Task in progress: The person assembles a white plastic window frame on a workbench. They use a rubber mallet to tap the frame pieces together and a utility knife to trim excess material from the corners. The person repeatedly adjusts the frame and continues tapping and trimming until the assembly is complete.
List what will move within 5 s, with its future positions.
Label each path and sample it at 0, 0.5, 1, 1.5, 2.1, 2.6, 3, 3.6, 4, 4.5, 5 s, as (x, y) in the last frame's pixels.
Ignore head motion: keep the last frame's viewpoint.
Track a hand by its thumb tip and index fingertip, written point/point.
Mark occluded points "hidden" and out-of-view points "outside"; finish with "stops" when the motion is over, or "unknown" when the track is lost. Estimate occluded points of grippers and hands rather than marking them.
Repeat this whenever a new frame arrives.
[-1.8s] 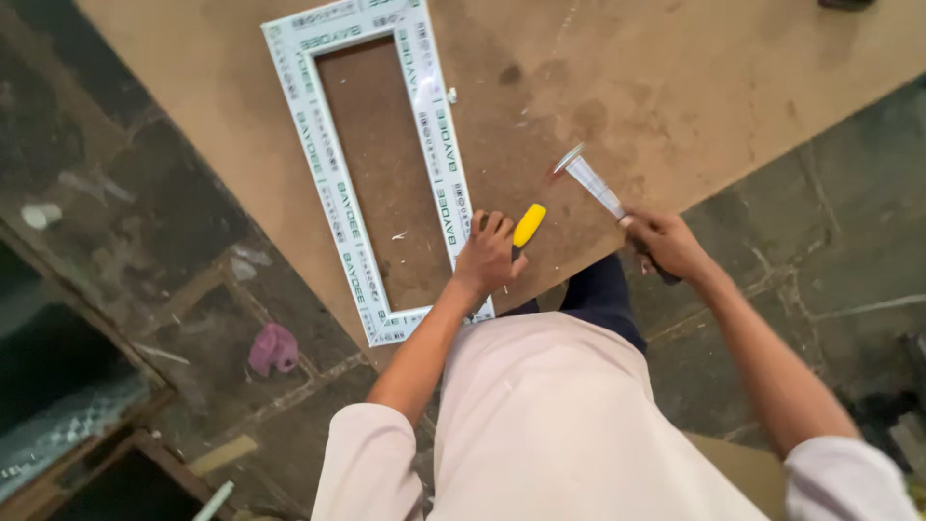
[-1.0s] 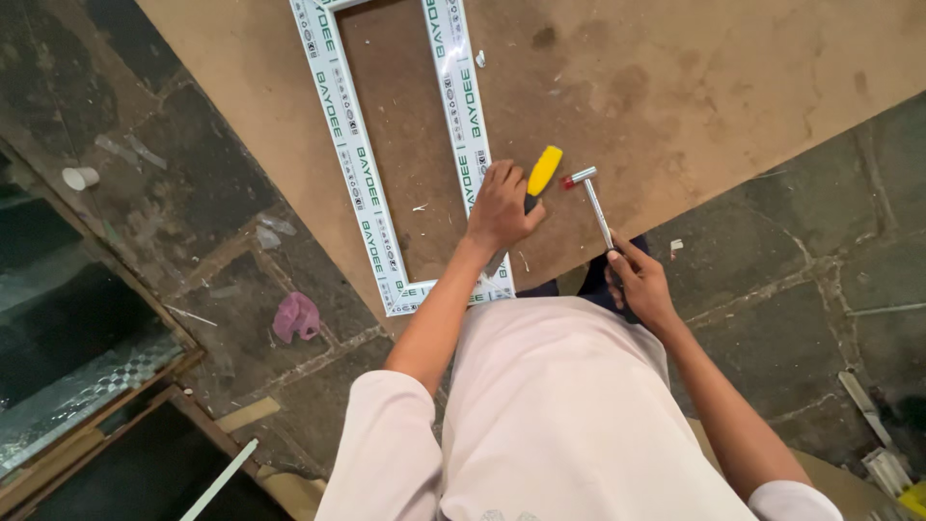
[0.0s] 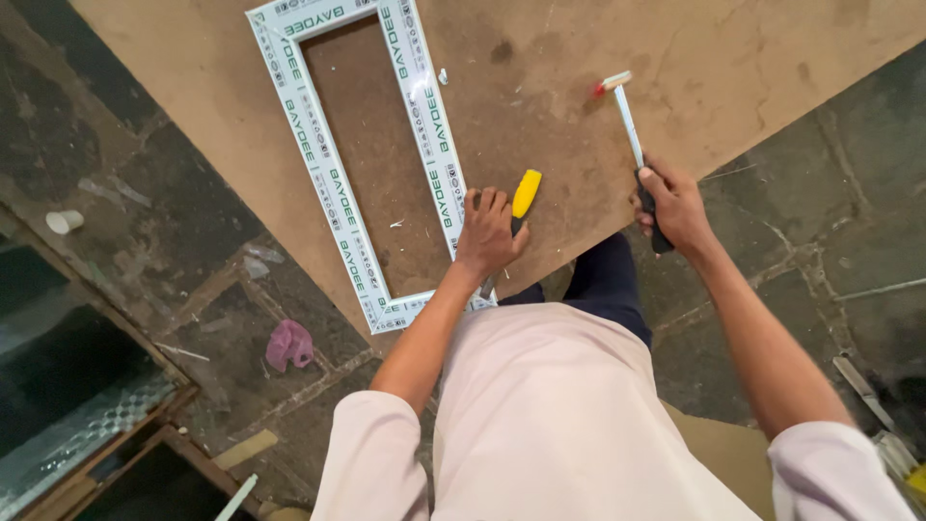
yellow-handled chisel: (515, 223) (518, 235) (519, 235) (520, 230) (518, 227) (520, 230) (520, 238) (516, 228) (506, 197) stops
small red-tipped mallet with black grip: (639, 162) (638, 163) (656, 151) (663, 182) (622, 201) (646, 179) (630, 190) (627, 188) (629, 208) (608, 143) (613, 115)
left hand: (526, 227)/(508, 210) (526, 238)/(510, 218) (527, 238)/(511, 219) (530, 228)/(510, 215) (530, 226)/(508, 213) (530, 231)/(510, 218) (529, 235)/(510, 223) (527, 224)/(505, 215) (520, 194)/(498, 185) stops
right hand: (639, 177)/(626, 167) (635, 178)/(627, 181) (630, 189)/(629, 207) (656, 195)/(652, 172) (620, 217)/(614, 193) (635, 197)/(630, 200) (633, 186)/(627, 189) (626, 201)/(619, 181) (631, 214)/(623, 191) (607, 153)/(598, 137) (608, 133)/(600, 126)

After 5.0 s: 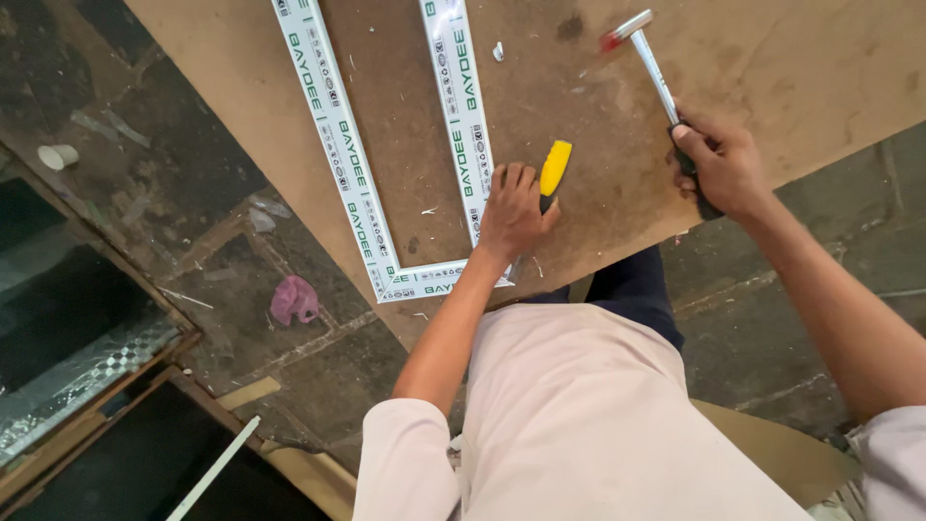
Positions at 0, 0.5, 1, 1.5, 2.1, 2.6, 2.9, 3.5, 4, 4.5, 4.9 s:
white plastic window frame: (391, 127) (391, 127) (391, 127) (391, 127) (391, 127) (391, 127) (403, 160) (406, 221) (414, 241) (417, 246) (419, 237)
yellow-handled chisel: (544, 201) (546, 204) (549, 210) (542, 200) (546, 210) (531, 238) (577, 276) (570, 301) (571, 306) (529, 262) (565, 304)
small red-tipped mallet with black grip: (673, 117) (678, 131) (710, 131) (691, 158) (673, 161) (618, 187) stops
left hand: (556, 202)/(536, 185) (557, 204)/(537, 189) (561, 211)/(544, 193) (554, 200)/(535, 184) (557, 212)/(544, 191) (538, 249)/(537, 230) (510, 264)/(459, 236) (468, 248)/(460, 239) (437, 260)/(427, 248) stops
right hand: (672, 145)/(661, 133) (679, 144)/(671, 144) (708, 144)/(696, 130) (697, 175)/(689, 148) (679, 176)/(668, 154) (582, 249)/(572, 202) (579, 291)/(592, 277) (588, 326)/(581, 295) (586, 327)/(583, 299) (560, 302)/(557, 273) (575, 321)/(574, 294)

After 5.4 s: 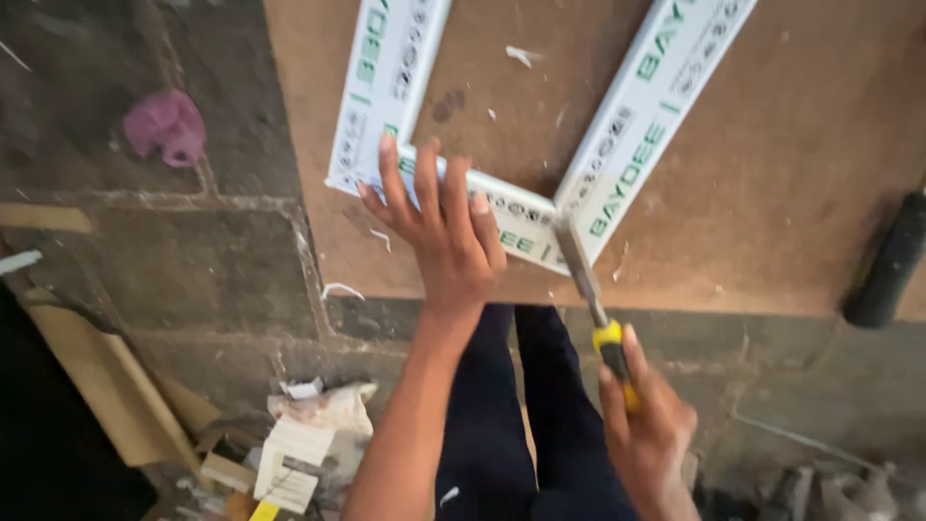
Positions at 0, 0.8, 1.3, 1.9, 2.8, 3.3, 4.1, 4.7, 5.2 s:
white plastic window frame: (518, 109) (515, 149) outside (743, 54) (597, 306) stops
yellow-handled chisel: (603, 327) (727, 369) (699, 431) (700, 400) (670, 271) (643, 297) (598, 290) (594, 288) (584, 274)
left hand: (481, 204)/(468, 169) (590, 288)/(527, 215) (585, 307)/(523, 227) (552, 296)/(546, 221) (699, 294)/(675, 233) (694, 316)/(673, 237) (615, 293)/(607, 220) (626, 278)/(615, 238) (615, 273)/(606, 245)
right hand: (609, 387)/(634, 351) (726, 410)/(689, 381) (700, 480)/(675, 470) (734, 427)/(751, 381) (708, 309)/(776, 243) (665, 314)/(675, 247) (578, 126)/(587, 112) (571, 130)/(614, 191) (533, 145)/(601, 182)

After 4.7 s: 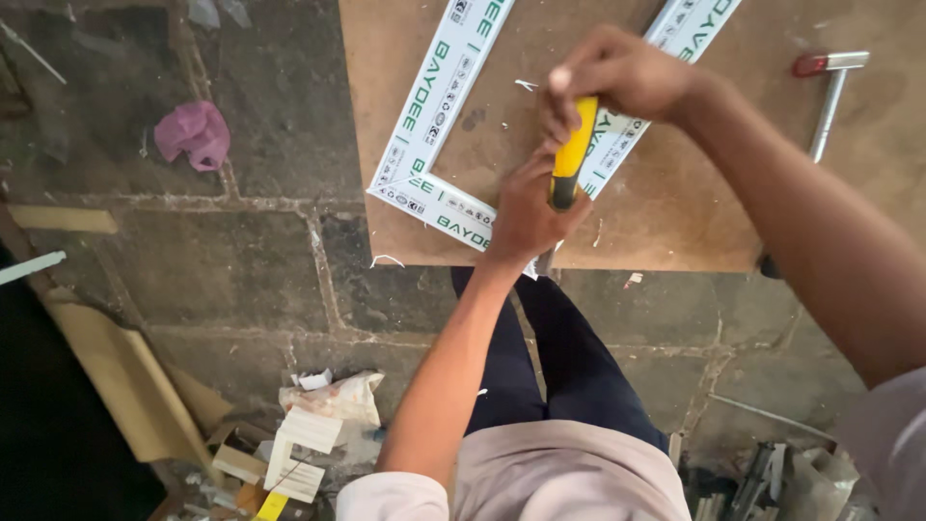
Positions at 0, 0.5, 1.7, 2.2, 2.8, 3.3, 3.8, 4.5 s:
white plastic window frame: (538, 113) (538, 113) (538, 113) (538, 113) (633, 5) (532, 70) (452, 180) outside
yellow-handled chisel: (564, 188) (557, 184) (574, 215) (648, 393) (677, 401) (660, 382) (661, 209) (627, 213)
left hand: (583, 187)/(577, 162) (577, 185)/(571, 166) (594, 217)/(581, 163) (592, 330)/(572, 325) (533, 242)/(538, 245) (449, 252)/(455, 259) (243, 208)/(241, 215) (640, 107)/(637, 50)
right hand: (551, 82)/(575, 121) (526, 97)/(568, 121) (621, 202)/(607, 151) (662, 411)/(678, 402) (662, 419)/(674, 420) (636, 404)/(654, 405) (655, 255)/(679, 243) (616, 251)/(613, 269)

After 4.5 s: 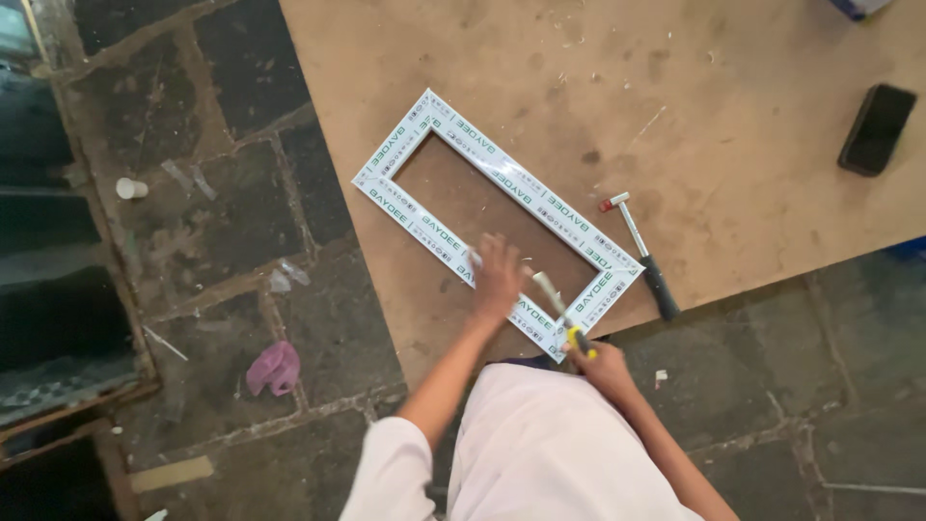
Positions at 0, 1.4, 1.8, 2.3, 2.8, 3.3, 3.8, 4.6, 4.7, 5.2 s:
white plastic window frame: (496, 224) (478, 208) stops
yellow-handled chisel: (569, 326) (589, 301) (584, 307) (575, 307) (571, 310) (571, 306) (566, 308) (561, 307) stops
small red-tipped mallet with black grip: (644, 255) (644, 255) (644, 255) (627, 264) (630, 286) (629, 355) (629, 357) (643, 353) (644, 352) (662, 355)
left hand: (528, 270)/(514, 249) (594, 316)/(600, 289) (591, 319)/(602, 288) (579, 319)/(583, 295) (574, 319)/(586, 288) (574, 315)/(579, 289) (571, 314)/(575, 290) (565, 315)/(573, 292) stops
right hand: (572, 350)/(582, 365) (611, 295)/(619, 277) (602, 297)/(611, 285) (619, 281)/(635, 268) (624, 316)/(639, 313) (617, 378)/(611, 376) (625, 381)/(612, 376) (626, 374)/(622, 374) (634, 369)/(626, 364) (657, 368)/(655, 349)

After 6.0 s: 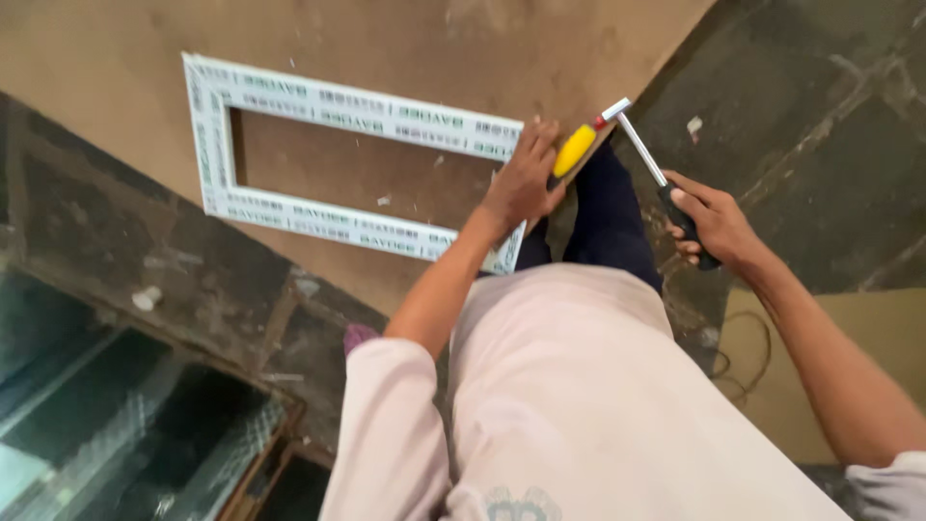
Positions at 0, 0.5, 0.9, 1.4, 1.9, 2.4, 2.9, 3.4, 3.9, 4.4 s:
small red-tipped mallet with black grip: (661, 182) (662, 171) (661, 167) (660, 164) (635, 203) (647, 181) (670, 175) (644, 196) (650, 199) (666, 197)
left hand: (562, 186)/(558, 150) (561, 186)/(555, 148) (568, 182)/(558, 154) (560, 181)/(554, 152) (555, 182)/(553, 147) (553, 180)/(551, 147) (551, 189)/(548, 157) (558, 186)/(547, 166) (555, 192)/(552, 162) (562, 193)/(557, 167)
right hand: (676, 201)/(660, 181) (670, 195)/(662, 168) (671, 185)/(662, 158) (670, 181)/(661, 153) (649, 214)/(635, 194) (659, 201)/(650, 175) (677, 193)/(673, 165) (655, 213)/(642, 188) (663, 219)/(649, 198) (677, 215)/(667, 186)

